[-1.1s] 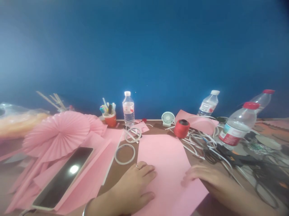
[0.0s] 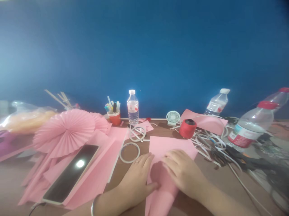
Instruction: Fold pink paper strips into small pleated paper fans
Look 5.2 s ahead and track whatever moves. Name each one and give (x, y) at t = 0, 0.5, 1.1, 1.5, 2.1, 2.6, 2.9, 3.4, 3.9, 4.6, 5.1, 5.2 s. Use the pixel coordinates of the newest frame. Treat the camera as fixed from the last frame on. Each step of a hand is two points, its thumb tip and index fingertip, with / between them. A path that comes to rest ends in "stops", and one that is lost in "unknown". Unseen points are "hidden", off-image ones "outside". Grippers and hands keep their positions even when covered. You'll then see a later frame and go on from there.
flat pink paper sheet: (166, 167) (167, 167) (168, 167) (171, 167) (173, 165) (173, 164) (173, 164) (172, 164) (172, 163) (171, 167) stops
left hand: (154, 184)/(154, 157) (147, 170)/(153, 162) (144, 205)/(159, 183) outside/(159, 183) outside/(159, 183) outside/(160, 184) outside/(160, 183) outside/(160, 184) outside/(161, 184) (151, 215)/(155, 177) outside/(155, 176) outside/(155, 176)
right hand: (168, 165)/(162, 162) (161, 180)/(158, 169) (162, 178)/(156, 163) (162, 180)/(156, 165) (161, 184)/(157, 161) (162, 183)/(158, 161) (162, 183)/(158, 161) (162, 183)/(158, 161) (163, 180)/(159, 159) (160, 183)/(158, 157) (160, 181)/(158, 152) (160, 181)/(158, 152)

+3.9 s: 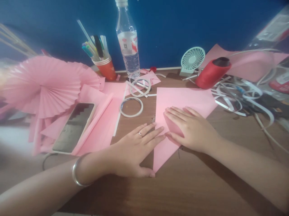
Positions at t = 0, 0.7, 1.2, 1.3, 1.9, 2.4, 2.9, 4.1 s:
left hand: (157, 176)/(168, 136) (157, 160)/(161, 130) (157, 161)/(161, 129) (158, 162)/(161, 130) (158, 162)/(162, 130) (154, 159)/(169, 157) (150, 171)/(161, 171) (159, 161)/(166, 140)
right hand: (169, 132)/(165, 113) (166, 134)/(164, 111) (166, 132)/(164, 106) stops

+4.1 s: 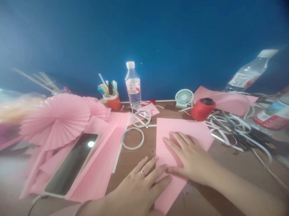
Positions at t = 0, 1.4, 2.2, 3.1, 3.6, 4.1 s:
flat pink paper sheet: (177, 153) (177, 153) (171, 148) (171, 146) (170, 150) (169, 147)
left hand: (164, 210)/(170, 180) (158, 183)/(164, 171) (156, 180)/(175, 182) outside/(170, 214) unknown
right hand: (168, 169)/(165, 139) (168, 167)/(164, 138) (213, 136)/(192, 116) outside/(147, 160) (210, 131)/(199, 110) (213, 130)/(197, 112)

